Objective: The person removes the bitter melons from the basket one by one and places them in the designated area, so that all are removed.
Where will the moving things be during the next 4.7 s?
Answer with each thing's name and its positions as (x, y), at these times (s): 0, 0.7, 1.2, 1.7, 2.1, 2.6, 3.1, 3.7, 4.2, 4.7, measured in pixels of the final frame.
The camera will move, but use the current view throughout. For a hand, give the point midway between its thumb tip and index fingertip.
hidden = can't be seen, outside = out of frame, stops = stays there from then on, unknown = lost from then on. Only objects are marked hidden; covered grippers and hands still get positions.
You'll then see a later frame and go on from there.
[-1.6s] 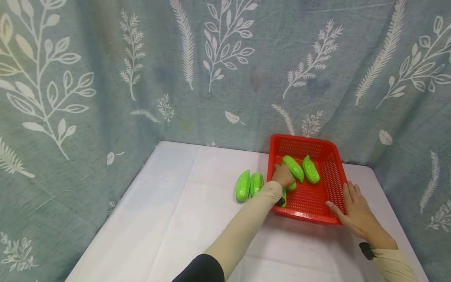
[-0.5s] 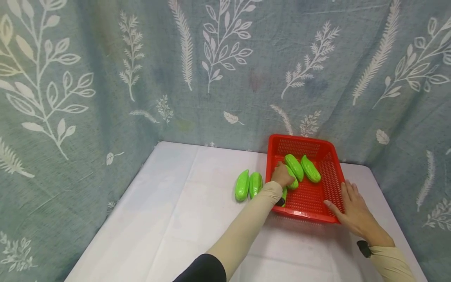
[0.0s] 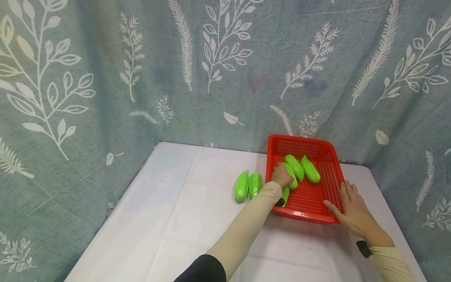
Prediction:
green bitter melon: (291, 175) (291, 174) (292, 171) (294, 169) (296, 169) (298, 168) (298, 167) (286, 167) (276, 166) (266, 166)
left hand: (278, 172) (278, 172) (280, 172) (283, 170) (284, 168) (287, 165) (285, 165) (274, 164) (264, 164) (254, 165)

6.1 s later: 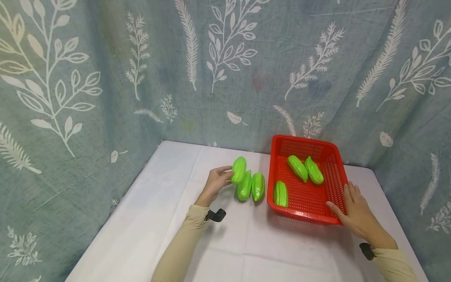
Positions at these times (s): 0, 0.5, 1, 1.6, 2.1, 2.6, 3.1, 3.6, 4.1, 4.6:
green bitter melon: (239, 170) (234, 173) (232, 179) (232, 183) stops
left hand: (225, 169) (220, 173) (219, 179) (220, 182) (221, 183) (221, 183) (217, 182) (212, 178) (222, 159) (248, 143)

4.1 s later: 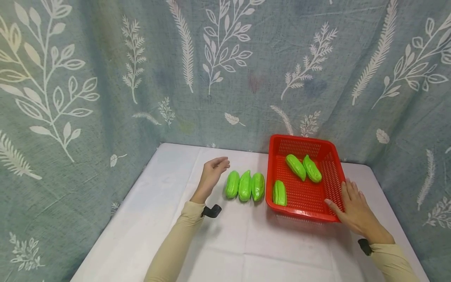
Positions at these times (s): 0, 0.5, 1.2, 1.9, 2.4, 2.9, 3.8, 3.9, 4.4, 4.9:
left hand: (220, 160) (246, 143) (281, 150) (292, 161) (292, 166) (291, 166) unknown

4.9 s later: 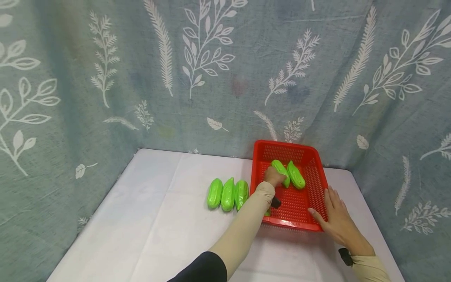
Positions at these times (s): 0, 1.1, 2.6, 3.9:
green bitter melon: (281, 172) (286, 168) (262, 167) (227, 170)
left hand: (273, 176) (279, 170) (249, 166) (214, 171)

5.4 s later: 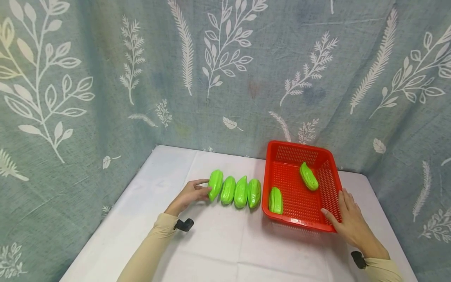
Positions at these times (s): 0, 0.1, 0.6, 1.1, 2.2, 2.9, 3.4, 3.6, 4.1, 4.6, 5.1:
left hand: (202, 184) (202, 185) (203, 187) (203, 187) (200, 185) (205, 172) (220, 161) (230, 155) (258, 150) (284, 158) (292, 168)

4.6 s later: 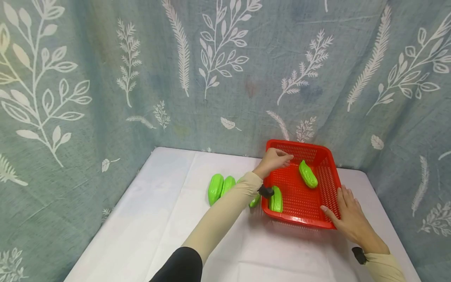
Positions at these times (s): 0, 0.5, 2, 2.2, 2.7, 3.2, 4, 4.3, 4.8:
left hand: (282, 156) (290, 166) (296, 174) (296, 175) (299, 175) stops

